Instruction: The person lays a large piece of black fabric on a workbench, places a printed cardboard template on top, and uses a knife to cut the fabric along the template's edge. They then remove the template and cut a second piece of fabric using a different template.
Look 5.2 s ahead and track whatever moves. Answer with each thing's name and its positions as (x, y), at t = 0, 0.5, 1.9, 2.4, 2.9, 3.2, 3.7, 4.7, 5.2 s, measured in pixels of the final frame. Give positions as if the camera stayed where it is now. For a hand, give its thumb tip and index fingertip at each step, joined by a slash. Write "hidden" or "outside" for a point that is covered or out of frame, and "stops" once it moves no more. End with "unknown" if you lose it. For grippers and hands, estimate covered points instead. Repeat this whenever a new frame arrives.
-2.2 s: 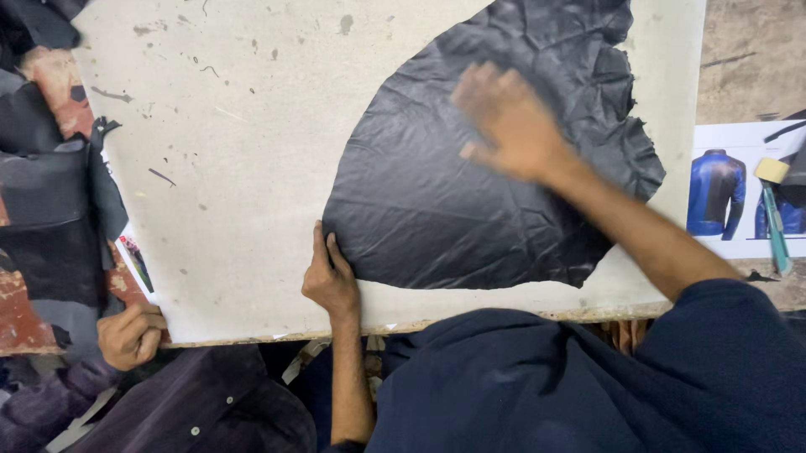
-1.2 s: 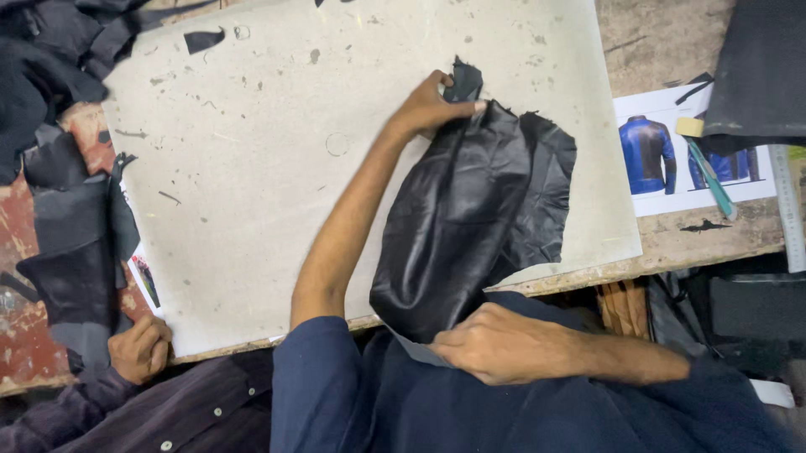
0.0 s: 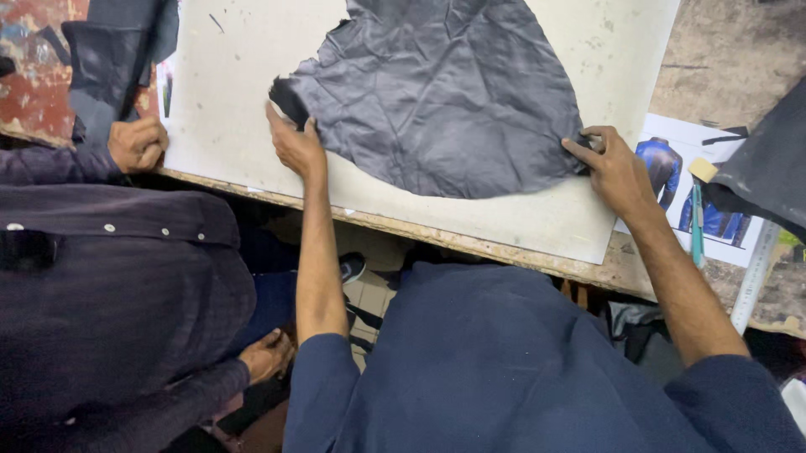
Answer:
large black leather piece: (435, 94) (446, 81) (433, 173) stops
red and yellow printed cardboard template: hidden hidden hidden outside outside (428, 7) (408, 51) (433, 70) (432, 70)
left hand: (315, 117)/(268, 99) (607, 157)/(608, 107) unknown
right hand: (597, 162)/(564, 148) (625, 159)/(614, 147) unknown

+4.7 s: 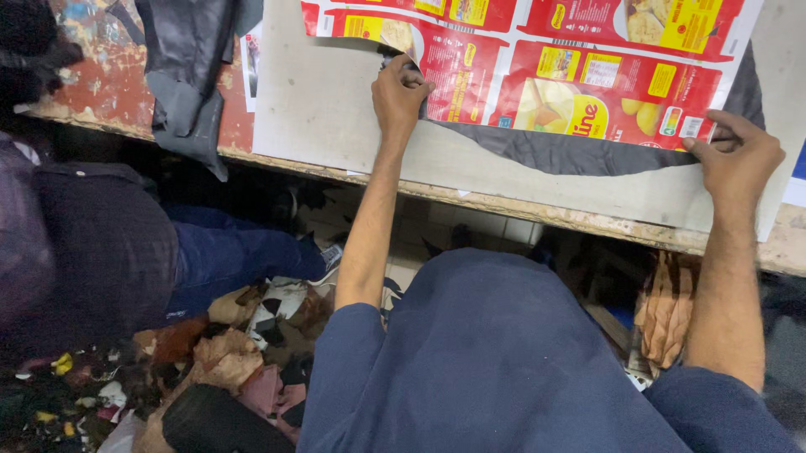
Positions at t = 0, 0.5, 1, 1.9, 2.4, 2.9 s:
large black leather piece: (567, 154) (567, 154) (567, 154) (567, 154) (595, 160) (593, 154)
red and yellow printed cardboard template: (529, 44) (522, 47) (525, 56) (552, 30) (638, 20) (706, 69)
left hand: (433, 85)/(416, 57) (457, 113)/(454, 90) (429, 125)/(426, 112) (431, 128)/(425, 115) (434, 120)/(431, 110) (425, 120)/(435, 101)
right hand: (690, 146)/(709, 123) (693, 147)/(728, 117) (682, 155)/(706, 130) (705, 144)/(718, 142) (774, 146)/(780, 135) (784, 179)/(790, 172)

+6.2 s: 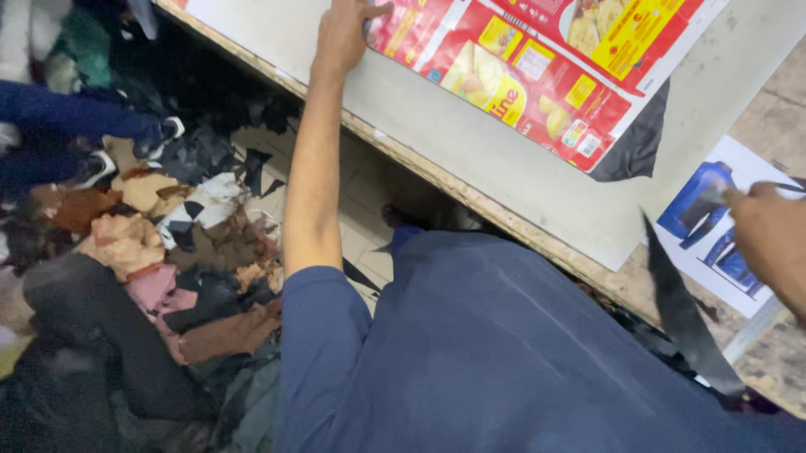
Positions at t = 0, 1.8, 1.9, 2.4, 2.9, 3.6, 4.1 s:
red and yellow printed cardboard template: (542, 50) outside outside outside outside stops
teal utility knife: (720, 186) (617, 156) (620, 158) (621, 163) (456, 61) outside outside
long black leather offcut strip: (684, 308) (694, 329) stops
left hand: (378, 20)/outside outside outside outside outside outside outside
right hand: (722, 243)/(723, 232) (594, 151)/(609, 146) (602, 152)/(610, 146) (604, 154)/(608, 145) (460, 79)/(467, 53) outside (381, 19)/(380, 4)

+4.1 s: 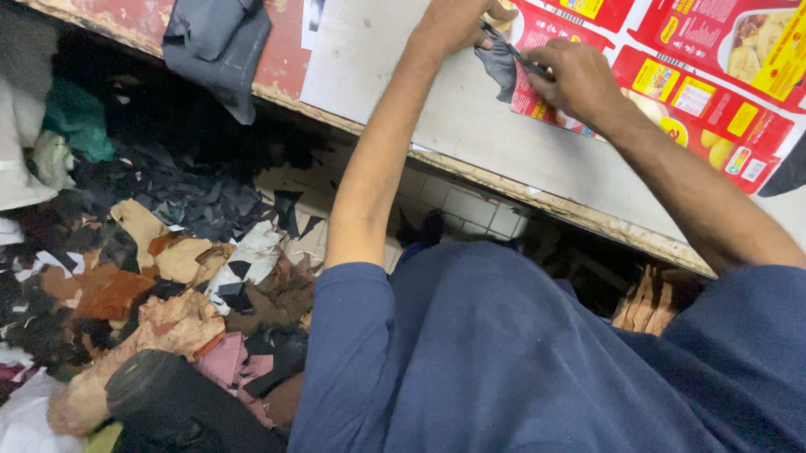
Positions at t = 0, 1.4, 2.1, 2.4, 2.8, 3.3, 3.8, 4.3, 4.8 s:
large black leather piece: (499, 69) (499, 69) (499, 69) (499, 69) (499, 69) (499, 69) (499, 69) (499, 69) outside
red and yellow printed cardboard template: (667, 69) (667, 69) (667, 69) (667, 69) (667, 69) (667, 69) (667, 69) outside (626, 15)
teal utility knife: (516, 54) (725, 194) outside stops
left hand: (495, 46)/(517, 3) (647, 128)/(672, 85) (619, 107)/(639, 22) (525, 87)/outside (532, 88)/outside (513, 93)/outside (508, 85)/outside (526, 99)/(498, 70) (535, 106)/(515, 66)
right hand: (530, 76)/(527, 61) (725, 206)/(747, 188) (723, 105)/(791, 70) (716, 77)/(796, 54) outside (745, 64)/outside outside (741, 183)/(769, 174) (788, 194)/(791, 183)

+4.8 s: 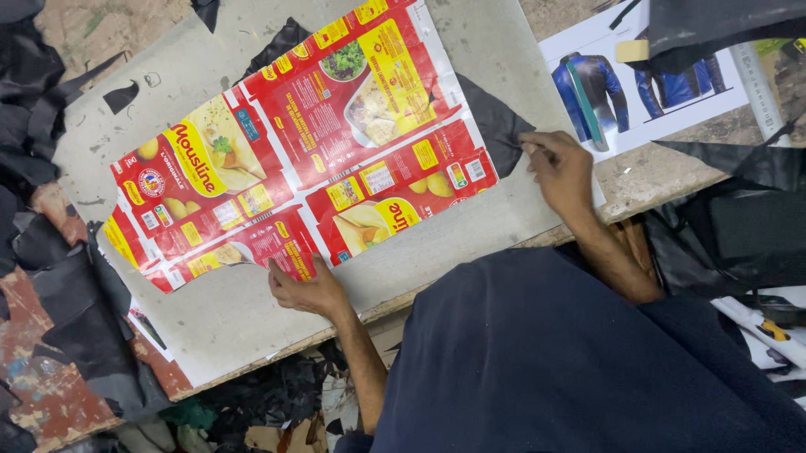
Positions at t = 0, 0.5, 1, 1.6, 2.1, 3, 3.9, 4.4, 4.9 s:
large black leather piece: (497, 123) (499, 120) (499, 120) (500, 123) (267, 268) stops
red and yellow printed cardboard template: (302, 157) (299, 155) (306, 153) (314, 153) (308, 153) (308, 153) (308, 153) (332, 153) (331, 113)
teal utility knife: (586, 107) (586, 107) (586, 107) (586, 107) (580, 77) (489, 97) (602, 150) (583, 135) (561, 120)
left hand: (315, 255)/(269, 262) (311, 259)/(258, 272) (300, 268)/(265, 273) (304, 267)/(264, 270) (489, 164)/(476, 127) (496, 161)/(483, 118) (389, 208)/(361, 193) (279, 236)/(258, 238) unknown
right hand: (526, 151)/(521, 138) (484, 177)/(486, 149) (490, 174)/(495, 143) (516, 154)/(522, 126) (577, 96)/(594, 84) (498, 122)/(491, 93) (609, 161)/(597, 138) (491, 116)/(499, 81) unknown

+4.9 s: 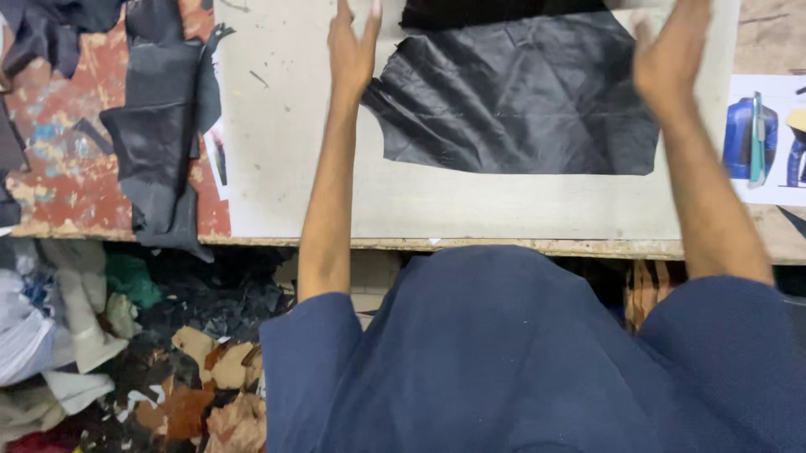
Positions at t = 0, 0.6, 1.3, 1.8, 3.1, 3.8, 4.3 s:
red and yellow printed cardboard template: (520, 44) outside stops
teal utility knife: (757, 141) (763, 110) (731, 66) (523, 64) (540, 36) stops
pale yellow tailor's chalk: (797, 120) (797, 120) hidden hidden outside (674, 106) (675, 119)

